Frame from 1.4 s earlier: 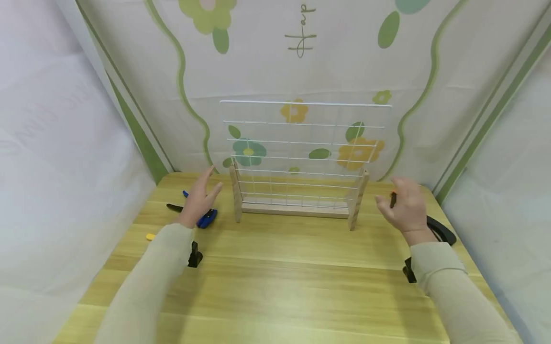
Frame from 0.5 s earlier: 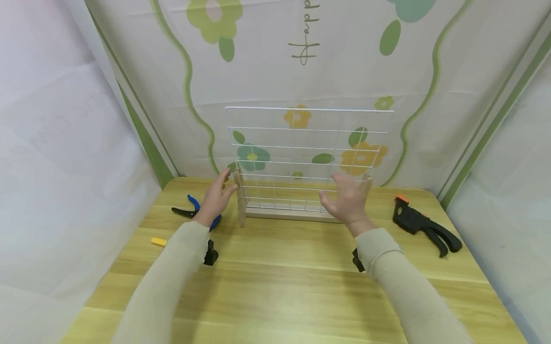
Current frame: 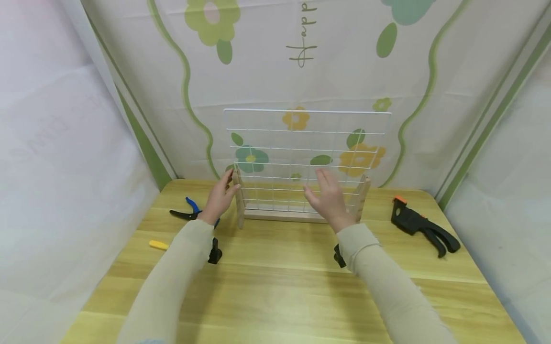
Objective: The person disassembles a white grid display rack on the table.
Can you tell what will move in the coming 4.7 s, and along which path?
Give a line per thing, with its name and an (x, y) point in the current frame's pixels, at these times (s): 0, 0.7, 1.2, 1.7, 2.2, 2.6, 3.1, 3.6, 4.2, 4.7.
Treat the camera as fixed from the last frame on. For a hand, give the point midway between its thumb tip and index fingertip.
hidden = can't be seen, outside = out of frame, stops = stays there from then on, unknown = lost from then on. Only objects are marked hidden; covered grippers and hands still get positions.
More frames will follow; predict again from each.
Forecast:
left hand: (234, 176) (234, 170) (234, 170) (234, 171) (235, 172) (234, 172) (234, 173) (234, 176) (230, 184) (230, 188)
right hand: (311, 178) (302, 173) (298, 172) (293, 172) (295, 172) (296, 173) (296, 174) (296, 173) (295, 177) (294, 182)

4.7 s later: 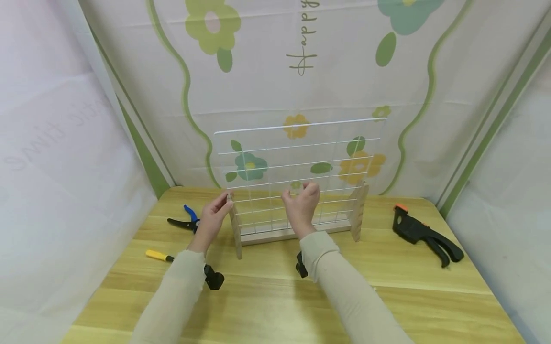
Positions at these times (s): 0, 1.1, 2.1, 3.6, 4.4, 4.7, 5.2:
white wire grid panel: (301, 180) (302, 187) (301, 186) (300, 180) (302, 170) (301, 168) (300, 164)
left hand: (230, 196) (231, 215) stops
right hand: (295, 190) (295, 196) (295, 191) (295, 185) (298, 175) (297, 173) (298, 169)

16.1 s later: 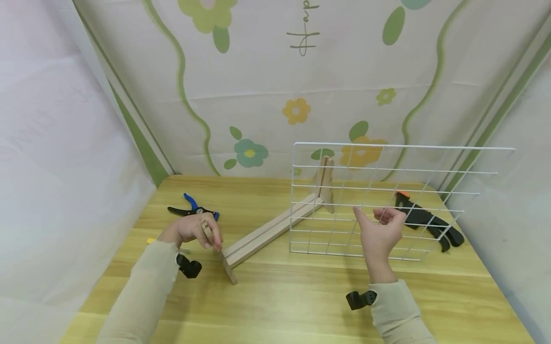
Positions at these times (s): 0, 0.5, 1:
wooden rack stand: (276, 227) (267, 229) (259, 229)
left hand: (209, 250) (198, 254) (189, 257)

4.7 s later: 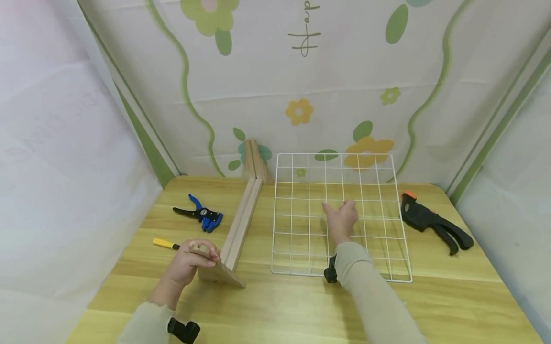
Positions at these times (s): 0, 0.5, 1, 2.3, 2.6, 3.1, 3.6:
white wire grid panel: (338, 216) (337, 220) (336, 225) (335, 232) stops
right hand: (333, 204) (334, 208) (332, 213) stops

